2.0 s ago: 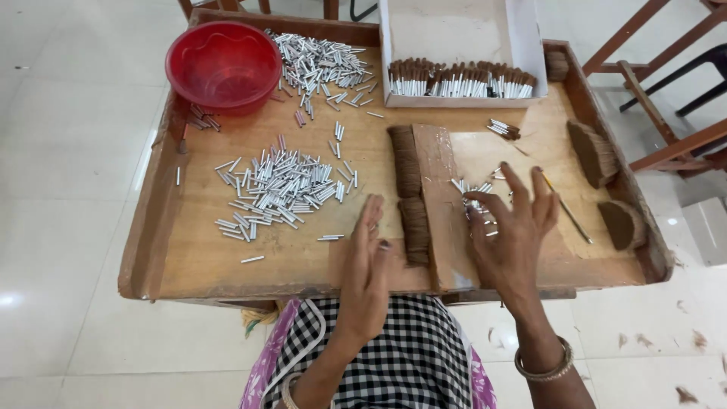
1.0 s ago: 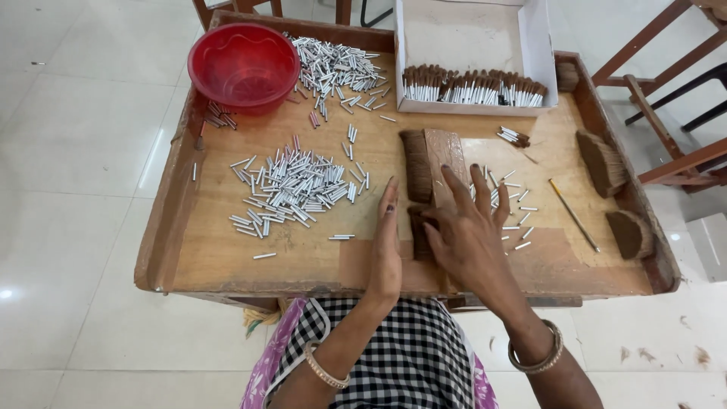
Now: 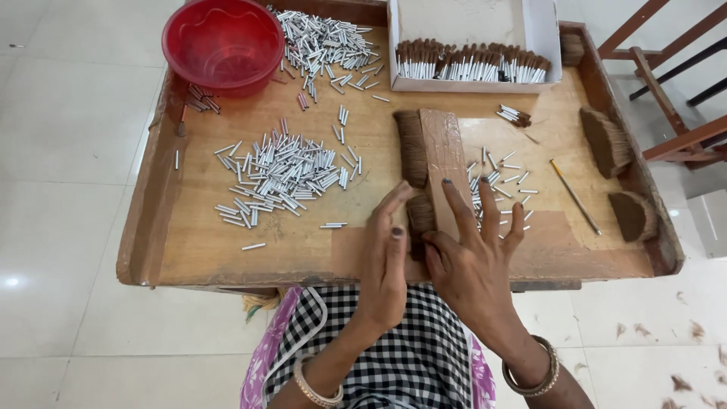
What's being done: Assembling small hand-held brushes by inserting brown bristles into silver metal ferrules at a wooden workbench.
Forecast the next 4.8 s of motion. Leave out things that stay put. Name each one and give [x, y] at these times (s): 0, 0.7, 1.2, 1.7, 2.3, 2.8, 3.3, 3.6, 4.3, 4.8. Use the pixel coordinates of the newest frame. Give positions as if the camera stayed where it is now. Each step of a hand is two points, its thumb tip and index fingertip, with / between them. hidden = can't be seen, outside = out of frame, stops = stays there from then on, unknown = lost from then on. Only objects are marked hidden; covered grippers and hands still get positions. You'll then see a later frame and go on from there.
small tuft of brown bristles: hidden [439, 252] [449, 273] [416, 272] [373, 258] [373, 258] [373, 258] [373, 258] [367, 260] [387, 282]
small tuft of brown bristles: hidden hidden hidden hidden hidden hidden [431, 258] [384, 274] hidden hidden
left hand: [408, 229]/[414, 197] [428, 247]/[429, 230] [439, 272]/[439, 267] [382, 265]/[376, 255] [341, 243]/[336, 214] [418, 271]/[406, 229] [417, 252]/[414, 235] [355, 291]/[340, 247] [358, 293]/[335, 246] [382, 280]/[378, 281]
right hand: [431, 250]/[431, 241] [448, 258]/[450, 249] [470, 268]/[461, 262] [440, 274]/[426, 268] [419, 274]/[422, 240] [430, 247]/[433, 239] [440, 262]/[441, 254] [396, 280]/[395, 271] [394, 258]/[383, 255] [402, 285]/[399, 267]

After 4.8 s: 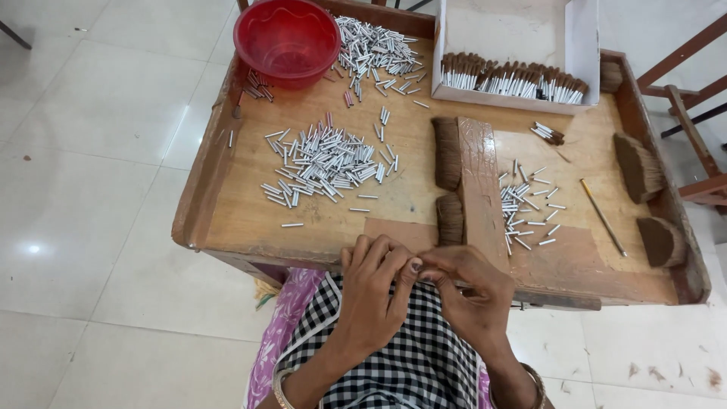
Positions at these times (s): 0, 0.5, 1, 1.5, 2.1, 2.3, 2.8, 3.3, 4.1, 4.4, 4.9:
silver metal ferrule: [292, 225] [292, 225] [385, 256] [436, 278] [431, 270] [428, 269] [443, 293] [489, 245] hidden hidden hidden
small tuft of brown bristles: [421, 265] [413, 282] [404, 267] [450, 276] [444, 270] hidden hidden hidden hidden hidden hidden
small tuft of brown bristles: hidden hidden hidden hidden hidden hidden hidden hidden [460, 245] [467, 259] [449, 271]
left hand: [416, 263]/[410, 266] [410, 281]/[409, 278] [360, 258]/[365, 253] [432, 272]/[428, 274] [424, 263]/[419, 260] [424, 263]/[420, 263] [436, 277]/[433, 283] [446, 271]/[440, 247] [449, 246]/[448, 232] [456, 257]/[453, 250] [447, 274]/[444, 270]
right hand: [431, 273]/[431, 255] [432, 276]/[422, 269] [423, 272]/[414, 264] [469, 276]/[459, 274] [456, 275]/[447, 259] [452, 276]/[445, 256] [468, 286]/[462, 284] [503, 255]/[508, 250] [469, 254]/[474, 247] [473, 265]/[481, 248] [466, 272]/[462, 261]

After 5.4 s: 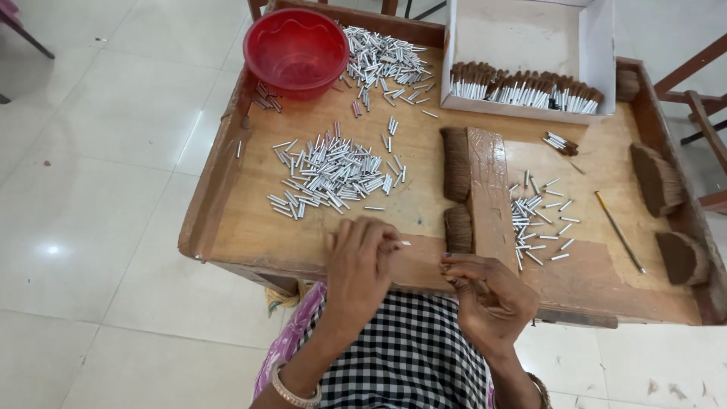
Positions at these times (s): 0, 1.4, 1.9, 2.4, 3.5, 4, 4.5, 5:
silver metal ferrule: [402, 243] [450, 283] hidden hidden hidden hidden hidden hidden
silver metal ferrule: [375, 208] [375, 208] [375, 208] [375, 208] [375, 208] [375, 214] [459, 288] [454, 282]
small tuft of brown bristles: [444, 267] [462, 286] hidden hidden hidden hidden hidden hidden
small tuft of brown bristles: hidden hidden hidden [468, 248] [469, 288] [447, 269] [472, 288] [468, 286]
left hand: [391, 245]/[392, 239] [437, 274]/[436, 280] [454, 282]/[448, 239] [462, 261]/[459, 242] [463, 286]/[461, 283] [371, 214]/[369, 211] [458, 281]/[453, 284] [445, 272]/[444, 273]
right hand: [457, 271]/[453, 269] [473, 290]/[472, 271] [528, 269]/[534, 256] [471, 259]/[475, 251] [498, 288]/[487, 281] [473, 276]/[462, 266] [482, 287]/[485, 285] [478, 292]/[479, 271]

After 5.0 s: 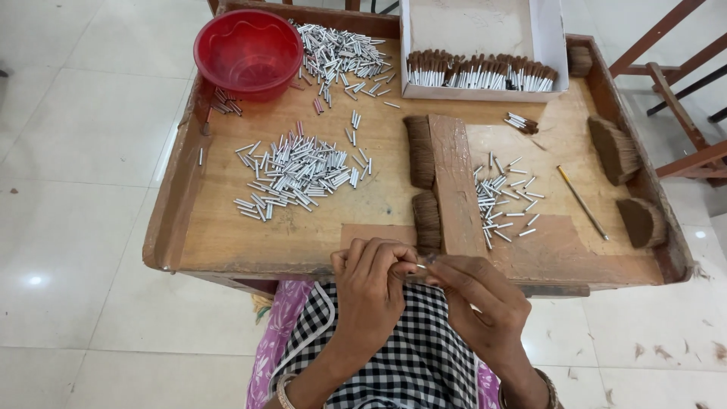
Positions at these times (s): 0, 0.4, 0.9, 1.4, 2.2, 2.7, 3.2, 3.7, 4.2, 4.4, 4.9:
silver metal ferrule: [420, 267] [418, 268] [428, 284] hidden hidden hidden hidden hidden hidden hidden hidden
silver metal ferrule: hidden hidden hidden hidden hidden hidden hidden [310, 222] [417, 274] [414, 271] [408, 267]
small tuft of brown bristles: hidden hidden hidden hidden [438, 245] [444, 264] [402, 269] [398, 268] [425, 273] [423, 273] hidden
left hand: [407, 258]/[405, 259] [400, 261]/[404, 262] [413, 277]/[413, 284] [419, 269]/[406, 229] [427, 245]/[425, 231] [435, 262]/[431, 263] [392, 273]/[389, 267] [300, 227]/[299, 218] [413, 269]/[405, 272] [402, 267]/[402, 269] [398, 263]/[396, 263]
right hand: [440, 273]/[436, 252] [435, 276]/[424, 256] [448, 285]/[442, 282] [466, 245]/[470, 237] [444, 254]/[449, 244] [459, 267]/[452, 257] [427, 269]/[413, 260] [415, 265]/[403, 260] [436, 270]/[434, 266] [442, 271]/[434, 263] [434, 275]/[419, 257]

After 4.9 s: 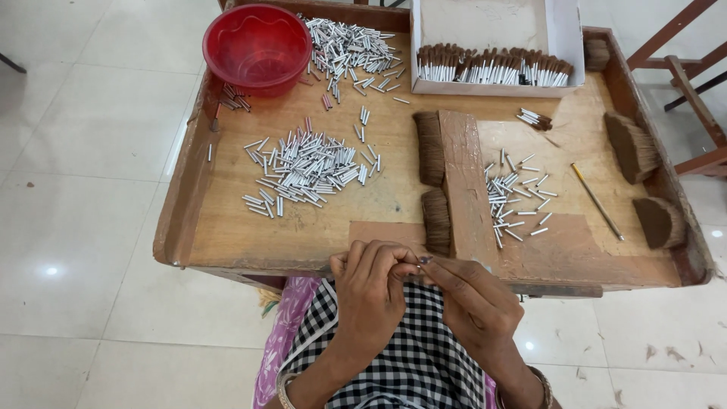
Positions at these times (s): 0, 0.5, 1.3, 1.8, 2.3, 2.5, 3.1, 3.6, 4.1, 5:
silver metal ferrule: [418, 266] [428, 280] hidden hidden hidden hidden hidden hidden hidden hidden
silver metal ferrule: hidden hidden hidden hidden hidden hidden [365, 235] [427, 271] [418, 263] [463, 243]
small tuft of brown bristles: hidden hidden [439, 236] [451, 256] [444, 273] [433, 277] [413, 265] [435, 273] hidden hidden
left hand: [407, 261]/[405, 261] [412, 273]/[414, 277] [433, 250]/[431, 227] [441, 252]/[440, 246] [428, 265]/[438, 271] [427, 274]/[424, 272] [357, 240]/[356, 232] [413, 270]/[414, 268] [413, 261]/[409, 261] [422, 263]/[417, 243]
right hand: [444, 274]/[429, 256] [453, 277]/[443, 275] [441, 245]/[444, 237] [451, 255]/[457, 252] [471, 267]/[458, 265] [444, 276]/[435, 264] [427, 263]/[416, 258] [449, 269]/[445, 265] [443, 272]/[432, 258] [481, 256]/[477, 243]

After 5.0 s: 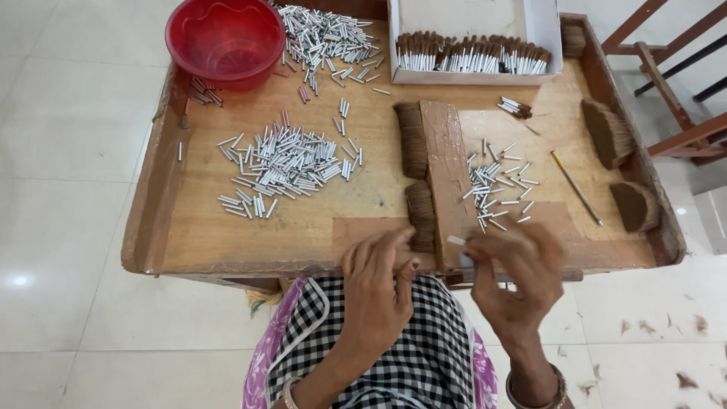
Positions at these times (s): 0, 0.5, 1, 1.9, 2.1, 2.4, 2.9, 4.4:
silver metal ferrule: hidden hidden hidden hidden [287, 223] [407, 266] [420, 269] [423, 274]
small tuft of brown bristles: hidden [431, 226] [446, 246] [411, 261] [401, 267] [415, 265] [428, 271] hidden
left hand: [415, 262]/[409, 242] [422, 241]/[420, 215] [437, 244]/[436, 230] [315, 230]/[306, 222] [276, 222]/[267, 218] [399, 263]/[395, 264] [415, 263]/[409, 267] [402, 272]/[409, 269]
right hand: [475, 253]/[471, 240] [434, 234]/[437, 227] [451, 254]/[454, 245] [426, 256]/[412, 251] [416, 260]/[404, 257] [427, 264]/[424, 261] [450, 270]/[440, 261] [439, 272]/[435, 269]

